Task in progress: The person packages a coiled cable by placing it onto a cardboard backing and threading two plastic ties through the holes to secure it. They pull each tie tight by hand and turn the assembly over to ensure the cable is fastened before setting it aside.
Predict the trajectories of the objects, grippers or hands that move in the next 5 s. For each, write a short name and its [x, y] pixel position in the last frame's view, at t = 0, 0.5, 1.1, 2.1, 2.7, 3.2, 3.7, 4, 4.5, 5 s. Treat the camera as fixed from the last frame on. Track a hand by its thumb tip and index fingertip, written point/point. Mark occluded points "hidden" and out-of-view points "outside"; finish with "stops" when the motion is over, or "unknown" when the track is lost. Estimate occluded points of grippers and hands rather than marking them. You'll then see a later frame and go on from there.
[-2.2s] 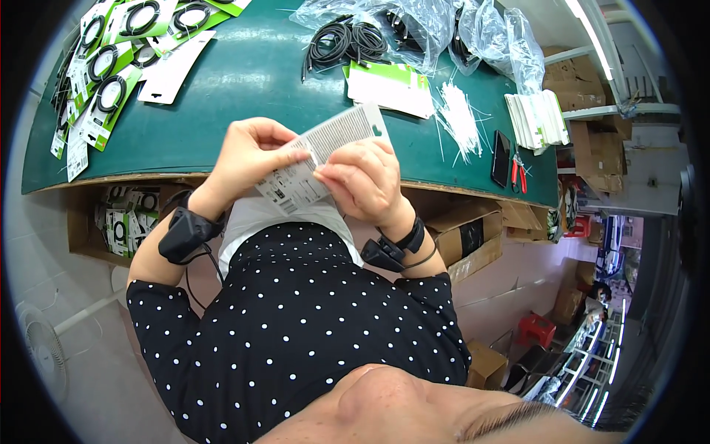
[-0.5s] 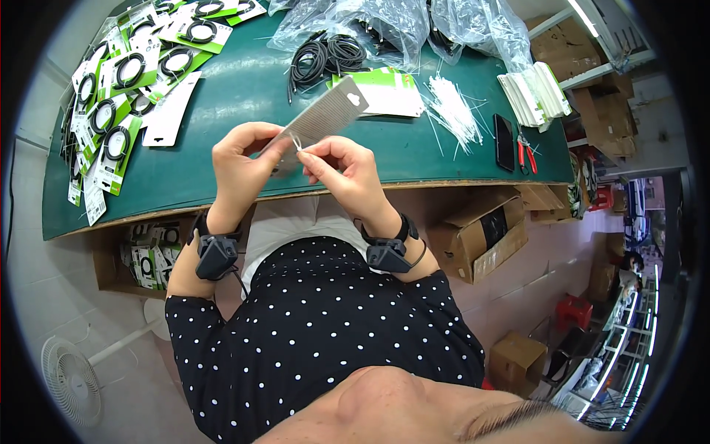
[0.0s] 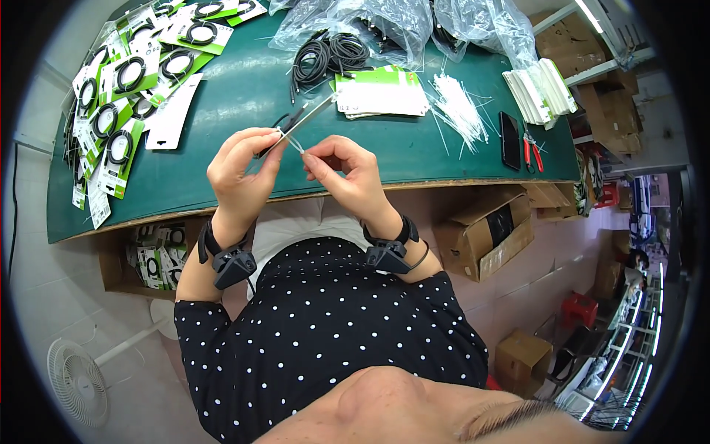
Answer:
green and white cardboard backing card: [296, 125] [298, 129] [312, 197] [321, 233] [325, 232] [323, 232] [327, 205] [334, 200] [332, 188] [330, 194]
coiled black cable: [288, 121] [290, 125] hidden hidden hidden hidden [314, 202] [306, 194] [309, 185] hidden
white plastic zip tie: [295, 143] [299, 144] [309, 172] [314, 209] [328, 218] [320, 223] [322, 216] [319, 211] [320, 204] [321, 197]
left hand: [282, 141]/[276, 134] [286, 143]/[280, 135] [302, 184]/[305, 164] [311, 218]/[318, 207] [313, 219]/[316, 211] [314, 225]/[316, 210] [306, 224]/[308, 204] [299, 220]/[309, 203] [301, 207]/[306, 190] [304, 206]/[306, 188]
right hand: [307, 161]/[307, 160] [305, 159]/[308, 160] [321, 171]/[319, 166] [321, 210]/[322, 205] [335, 221]/[335, 215] [324, 223]/[324, 221] [329, 227]/[327, 223] [327, 224]/[323, 219] [326, 223]/[326, 219] [336, 214]/[327, 208]

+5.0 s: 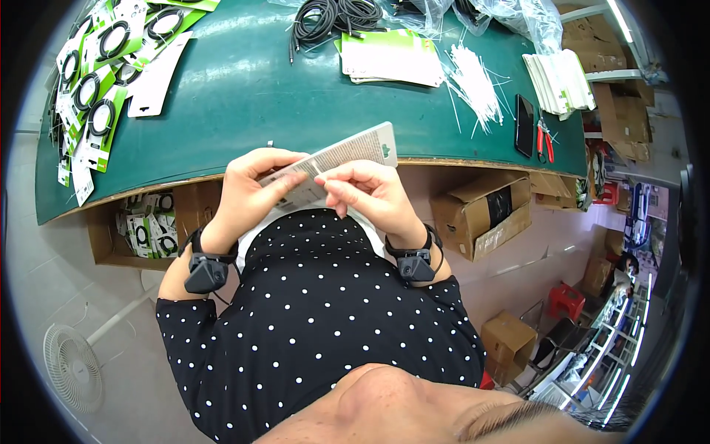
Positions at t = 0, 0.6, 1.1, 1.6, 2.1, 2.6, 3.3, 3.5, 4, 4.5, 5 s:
green and white cardboard backing card: [327, 166] [319, 188] [322, 189] [320, 191] [321, 177] [319, 167] [317, 172] [317, 172] [315, 173] stops
coiled black cable: hidden hidden hidden hidden [297, 167] [306, 164] [308, 168] [307, 167] [311, 171] stops
white plastic zip tie: [317, 171] [312, 166] [318, 171] [314, 172] [313, 195] [319, 186] [314, 191] stops
left hand: [297, 179]/[300, 159] [304, 172]/[307, 163] [307, 173]/[310, 168] [306, 184]/[306, 173] [296, 200]/[305, 193] [298, 195]/[305, 189] [299, 186]/[298, 173] [293, 156]/[292, 137] [298, 163]/[308, 151] [298, 164]/[309, 153] [301, 175]/[307, 163]
right hand: [333, 191]/[324, 183] [322, 167]/[320, 161] [328, 174]/[325, 170] [329, 169]/[331, 165] [351, 190]/[348, 177] [342, 190]/[338, 180] [322, 177]/[324, 168] [321, 163]/[321, 151] [332, 162]/[326, 147] [327, 163]/[325, 148] [336, 195]/[332, 182]

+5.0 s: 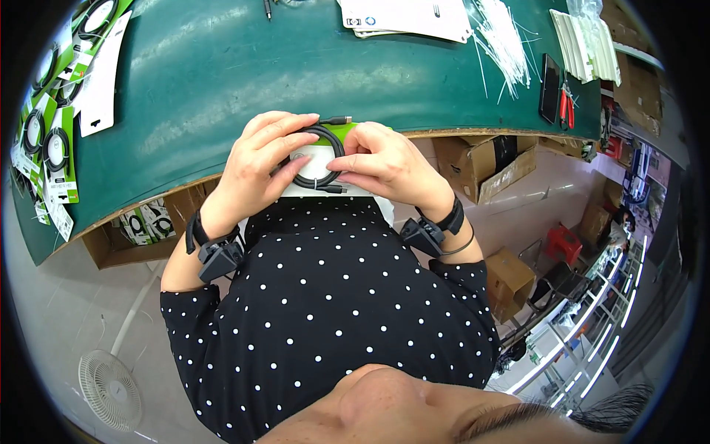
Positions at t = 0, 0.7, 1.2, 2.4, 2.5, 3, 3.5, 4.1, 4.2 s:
green and white cardboard backing card: [322, 161] [314, 160] [315, 162] [312, 170] [314, 169] [315, 188] [307, 222] [316, 214] [318, 209]
coiled black cable: [313, 157] [309, 159] [313, 159] [311, 170] [311, 171] [311, 188] [308, 221] [307, 214] [307, 212]
white plastic zip tie: [315, 183] [308, 185] [308, 185] [304, 194] [310, 196] [312, 208] [314, 238] [309, 234] [309, 231]
left hand: [300, 159]/[307, 146] [294, 191]/[289, 175] [294, 191]/[289, 176] [292, 155]/[312, 134] [294, 157]/[312, 133] [292, 183]/[306, 161] [295, 211]/[301, 196] [295, 202]/[301, 190] [296, 201]/[302, 190]
right hand: [345, 178]/[339, 166] [331, 186]/[332, 175] [333, 153]/[335, 135] [330, 154]/[332, 144] [330, 156]/[333, 146] [324, 173]/[327, 165] [322, 205]/[322, 198] [342, 183]/[344, 172] [361, 161]/[365, 149]

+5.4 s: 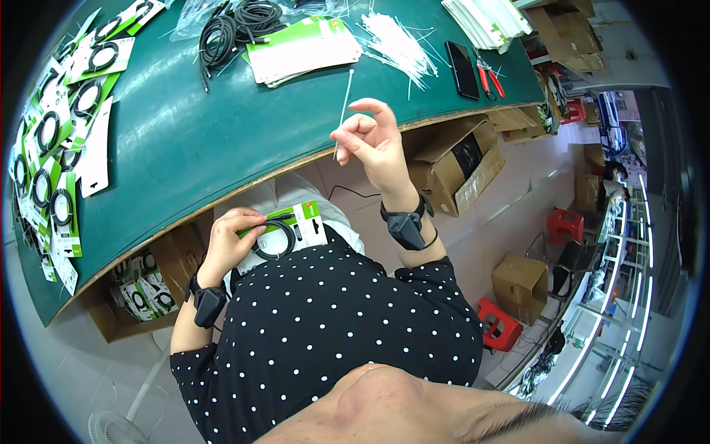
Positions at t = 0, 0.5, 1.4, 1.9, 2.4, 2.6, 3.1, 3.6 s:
green and white cardboard backing card: [280, 235] [279, 237] [282, 252] [283, 251] [286, 249] [289, 252] stops
coiled black cable: [271, 240] [271, 240] [271, 256] [273, 257] [274, 257] stops
white plastic zip tie: [276, 258] [277, 258] [279, 279] [280, 279] [280, 278] stops
white plastic zip tie: [344, 113] [321, 115] [428, 80] [396, 95] [304, 171] [273, 200] [270, 234] [268, 238]
left hand: [262, 230]/[262, 218] [259, 230]/[259, 219] [256, 242]/[256, 229] [256, 247]/[260, 232] [258, 250]/[261, 234] [258, 254]/[262, 240] [258, 257]/[260, 242] [258, 262]/[262, 247]
right hand: [344, 133]/[342, 122] [322, 128]/[310, 123] [397, 88]/[398, 83] [370, 112]/[375, 105] [325, 143]/[327, 136] [287, 192]/[283, 187] [279, 232]/[273, 229] [277, 237]/[271, 234]

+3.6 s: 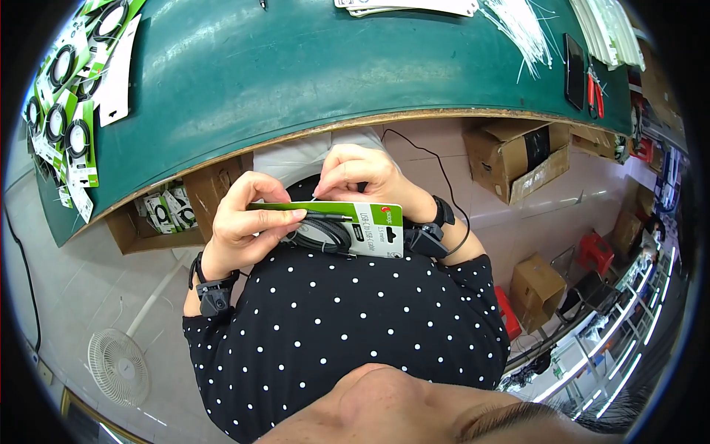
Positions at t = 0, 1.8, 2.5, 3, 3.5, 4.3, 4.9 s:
green and white cardboard backing card: [337, 226] [325, 237] [338, 231] [334, 207] [335, 206] [339, 205] [341, 200]
coiled black cable: [319, 233] [331, 260] [324, 239] [318, 211] [319, 208] [324, 206] [325, 204]
white plastic zip tie: [323, 248] hidden hidden [323, 222] [327, 220] [330, 221] [333, 222]
white plastic zip tie: [314, 199] hidden [323, 222] hidden hidden hidden hidden
left hand: [297, 225]/[305, 215] [297, 256]/[296, 262] [294, 236]/[302, 233] [296, 204]/[304, 191] [296, 201]/[302, 191] [301, 202]/[310, 190] [305, 196]/[311, 184]

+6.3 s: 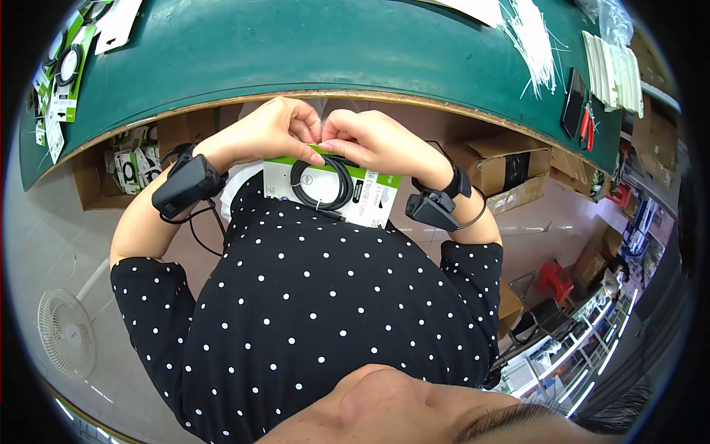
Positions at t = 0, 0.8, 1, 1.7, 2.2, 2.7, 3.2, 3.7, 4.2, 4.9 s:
green and white cardboard backing card: [332, 185] [325, 162] [320, 132] [308, 111] [310, 118] [310, 121] [306, 113] [333, 171] [339, 176] [341, 198]
coiled black cable: [322, 182] [315, 175] hidden hidden hidden hidden hidden [310, 202] [314, 202] [316, 204]
white plastic zip tie: [317, 205] [313, 188] [294, 66] [286, 54] [291, 59] [296, 60] [290, 57] [343, 77] [320, 86] hidden
white plastic zip tie: hidden [326, 173] [320, 199] [306, 195] [311, 203] [310, 205] [293, 204] [261, 240] [258, 226] [278, 195]
left hand: [316, 164]/[317, 149] [300, 175]/[316, 150] [276, 186]/[297, 158] [271, 168]/[288, 144] [275, 169]/[289, 149] [271, 167]/[289, 146] [264, 158]/[283, 136] [275, 182]/[288, 178] [284, 186]/[294, 181] [292, 201]/[303, 184]
right hand: [328, 150]/[334, 146] [349, 199]/[352, 191] [338, 240]/[340, 227] [299, 173]/[287, 168] [301, 185]/[292, 179] [302, 201]/[293, 187] [308, 198]/[299, 192] [356, 155]/[344, 142] [320, 169]/[313, 161] [345, 167]/[340, 169]

